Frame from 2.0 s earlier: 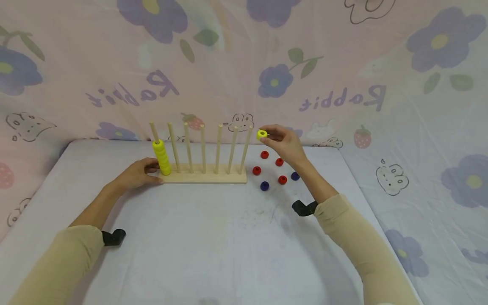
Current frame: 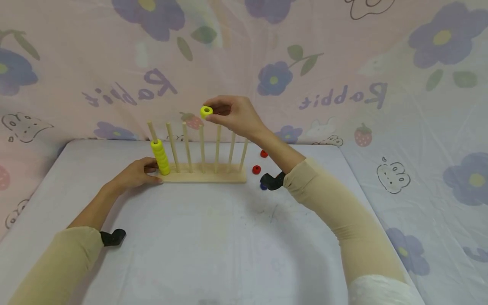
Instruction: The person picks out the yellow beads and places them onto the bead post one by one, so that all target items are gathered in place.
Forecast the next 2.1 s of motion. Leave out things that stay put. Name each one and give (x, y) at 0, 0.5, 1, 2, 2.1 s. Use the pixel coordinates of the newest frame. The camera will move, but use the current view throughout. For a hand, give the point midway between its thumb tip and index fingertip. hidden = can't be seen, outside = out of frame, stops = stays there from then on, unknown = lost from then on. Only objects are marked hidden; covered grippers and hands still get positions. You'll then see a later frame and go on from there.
yellow bead: (207, 111) (187, 111) (168, 111) (148, 117) (148, 119)
right hand: (205, 112) (185, 111) (167, 112) (147, 118) (147, 119)

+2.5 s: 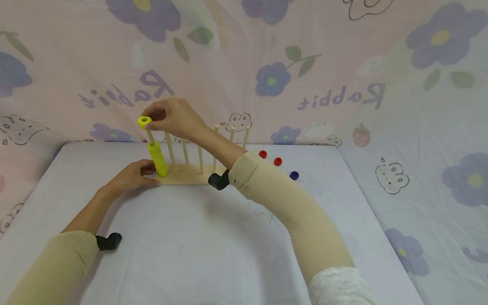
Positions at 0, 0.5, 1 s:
yellow bead: hidden (145, 124) (151, 140)

